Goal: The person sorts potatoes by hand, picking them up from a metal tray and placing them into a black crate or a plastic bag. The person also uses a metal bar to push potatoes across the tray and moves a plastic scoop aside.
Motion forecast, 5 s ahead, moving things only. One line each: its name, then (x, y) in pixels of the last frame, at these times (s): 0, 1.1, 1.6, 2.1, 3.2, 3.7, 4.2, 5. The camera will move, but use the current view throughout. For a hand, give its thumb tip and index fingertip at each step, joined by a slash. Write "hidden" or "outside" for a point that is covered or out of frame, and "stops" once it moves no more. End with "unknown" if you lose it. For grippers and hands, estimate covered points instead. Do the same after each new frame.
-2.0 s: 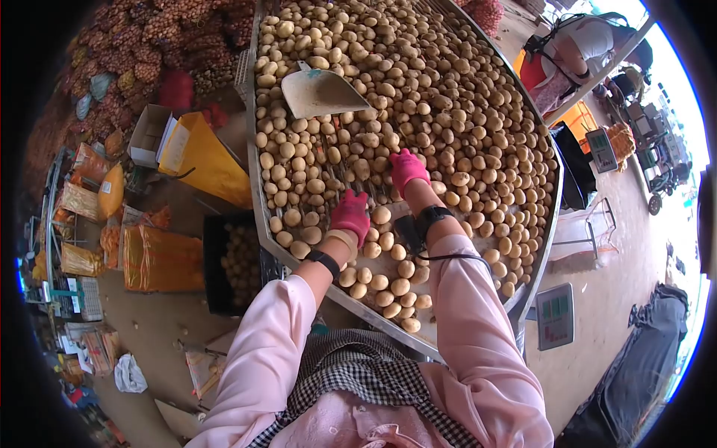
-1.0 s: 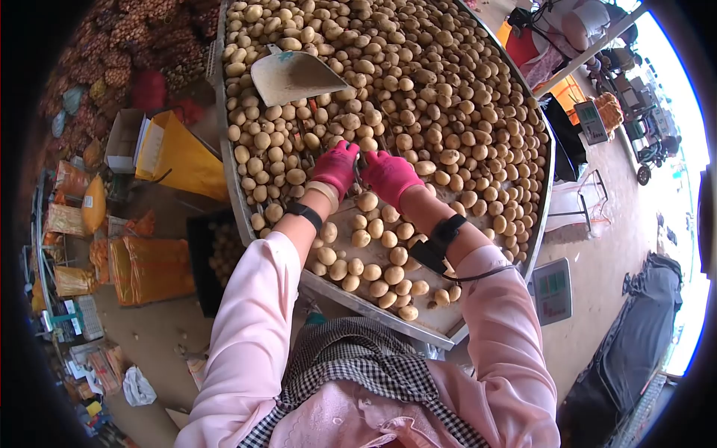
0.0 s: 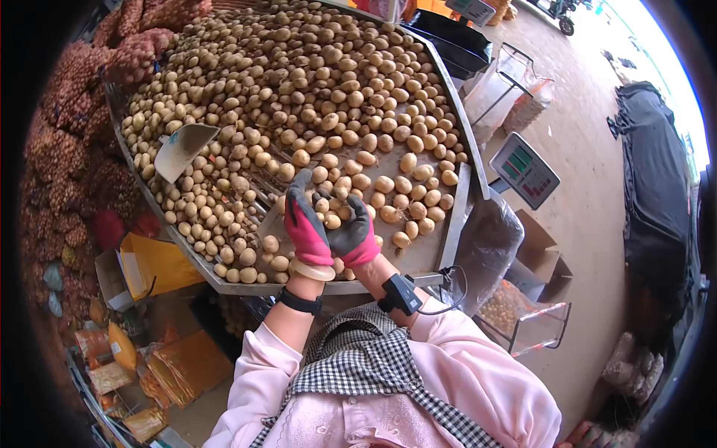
handful of small potatoes: hidden hidden hidden hidden hidden hidden (205, 283) (435, 329)
left hand: (302, 191)/(307, 174) (251, 241)/(262, 231) (326, 291)/(323, 280) (301, 263)/(297, 257) (240, 261)/(239, 249) (265, 260)/(259, 242) (190, 284)/(189, 269) (312, 239)/(302, 223)
right hand: (352, 195)/(326, 188) (547, 317)/(545, 314) (358, 204)/(354, 193) (317, 209)/(315, 201) (251, 218)/(236, 212) (252, 217)/(240, 204) (263, 278)/(250, 275) (303, 255)/(296, 235)

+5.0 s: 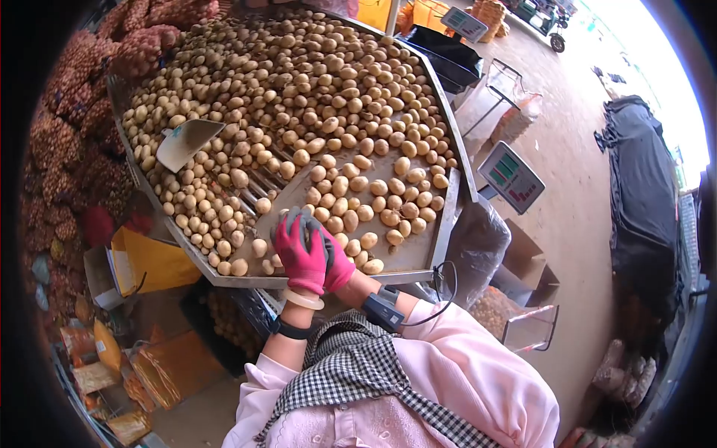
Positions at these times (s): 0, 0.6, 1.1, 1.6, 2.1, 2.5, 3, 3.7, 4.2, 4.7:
flat metal bar: (446, 218) (446, 218) (446, 218) (446, 218) (446, 218) (446, 218) (446, 218) (450, 216) (470, 200) (321, 221)
handful of small potatoes: (429, 323) (537, 323) hidden hidden hidden hidden hidden hidden hidden hidden
oval yellow potato: hidden hidden hidden hidden (360, 219) (297, 270) (306, 257) (317, 235) hidden hidden
left hand: (315, 228)/(305, 212) (287, 228)/(291, 222) (326, 236)/(327, 222) (400, 199)/(398, 185) (356, 207)/(365, 199) (294, 254)/(300, 251) (315, 253)/(308, 242) (328, 247)/(321, 220) (364, 250)/(355, 216) (325, 222)/(332, 221)
right hand: (304, 242)/(298, 224) (544, 322)/(542, 319) (535, 315)/(533, 313) (408, 180)/(412, 161) (405, 156)/(407, 140) (441, 199)/(441, 200) (411, 225)/(410, 202) (439, 227)/(460, 206) (463, 230)/(481, 208) (411, 274)/(400, 261)

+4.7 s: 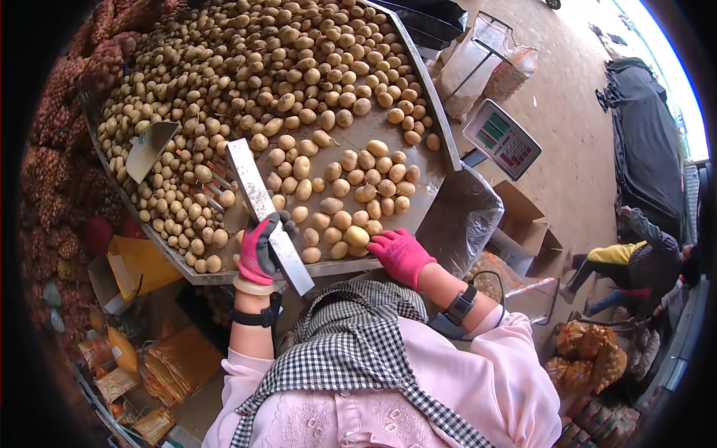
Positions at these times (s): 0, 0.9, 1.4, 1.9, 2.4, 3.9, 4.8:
flat metal bar: (269, 216) (244, 232) (255, 255) (241, 251) (242, 239) (292, 205) (293, 206)
left hand: (273, 216)/(283, 214) (259, 268)/(244, 246) (269, 292)/(249, 265) (260, 283)/(235, 260) (258, 273)/(239, 247) (295, 242)/(279, 215) (297, 239)/(278, 212)
right hand: (384, 259)/(370, 245) (400, 208)/(392, 195) (429, 152)/(429, 126) (362, 131)/(367, 106) (325, 213)/(321, 182) (360, 105)/(364, 80) (396, 78)/(395, 66)

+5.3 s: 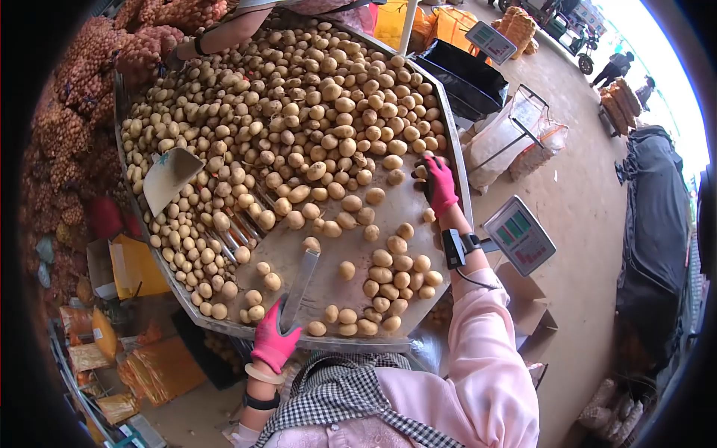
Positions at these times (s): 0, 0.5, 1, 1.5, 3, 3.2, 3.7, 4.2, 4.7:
handful of blemished potatoes: hidden hidden hidden (352, 194) (169, 328) (146, 326) (122, 314) hidden hidden
left hand: (300, 326)/(287, 297) (291, 333)/(275, 305) (308, 297)/(294, 272) (311, 270)/(304, 247) (163, 326)/(168, 317) (136, 324)/(135, 317) (115, 320)/(112, 308) (128, 300)/(131, 287) (247, 332)/(241, 312)
right hand: (419, 162)/(418, 158) (377, 159)/(381, 149) (358, 177)/(362, 161) (346, 209)/(349, 191) (172, 317)/(159, 297) (169, 305)/(163, 291) (200, 308)/(199, 298) (220, 317)/(215, 304) (276, 329)/(269, 314)

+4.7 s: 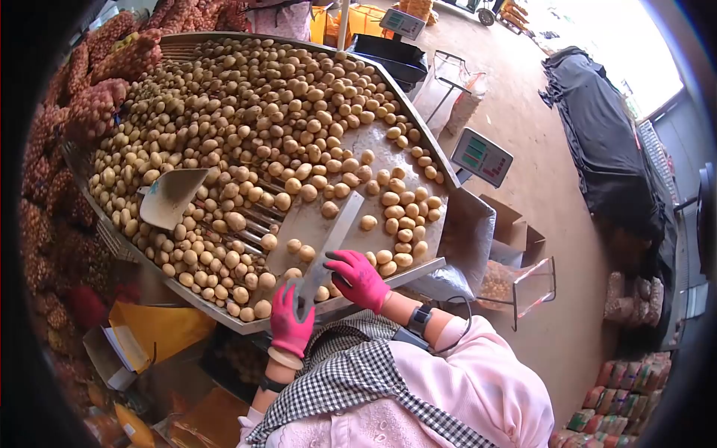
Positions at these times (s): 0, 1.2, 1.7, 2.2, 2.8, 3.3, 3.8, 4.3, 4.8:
flat metal bar: (330, 249) (308, 231) (329, 225) (359, 191) (383, 166) (370, 168) (387, 176) (391, 186) (391, 186)
small bunch of potatoes: hidden hidden hidden hidden hidden hidden hidden (392, 206) (366, 249)
left hand: (308, 301)/(295, 283) (333, 262)/(311, 244) (353, 255)/(330, 238) (372, 210)/(350, 196) (388, 185)/(372, 164) (372, 187)/(356, 164) (387, 201)/(375, 178) (386, 200)/(401, 197) (359, 234)/(369, 231)
right hand: (337, 280)/(328, 264) (360, 179)/(358, 156) (393, 126)/(399, 117) (429, 149)/(421, 145) (459, 173)/(455, 167) (420, 170)/(419, 159) (410, 150)/(404, 146) (411, 195)/(400, 181) (410, 138)/(405, 126)

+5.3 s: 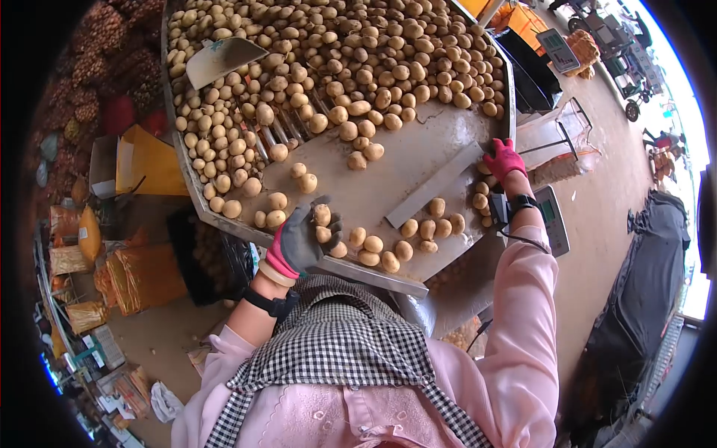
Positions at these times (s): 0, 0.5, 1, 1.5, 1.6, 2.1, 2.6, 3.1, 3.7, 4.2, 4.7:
small bunch of potatoes: (323, 223) (271, 230) (184, 251) (113, 209) (95, 195) hidden hidden hidden hidden hidden hidden
left hand: (304, 204)/(327, 201) (265, 226)/(283, 211) (172, 247)/(178, 232) (102, 219)/(107, 209) (98, 217)/(104, 204) (188, 227)/(193, 220) (283, 245)/(273, 223) (289, 254)/(272, 230) (247, 328)/(243, 313) (241, 352)/(239, 344) (250, 347)/(246, 337)
right hand: (486, 158)/(495, 140) (471, 222)/(481, 214) (298, 260)/(289, 246) (235, 262)/(227, 247) (234, 263)/(226, 248) (248, 246)/(240, 236) (304, 259)/(292, 239) (302, 262)/(286, 243) (303, 267)/(279, 246) (286, 256)/(273, 240) (280, 269)/(280, 238)

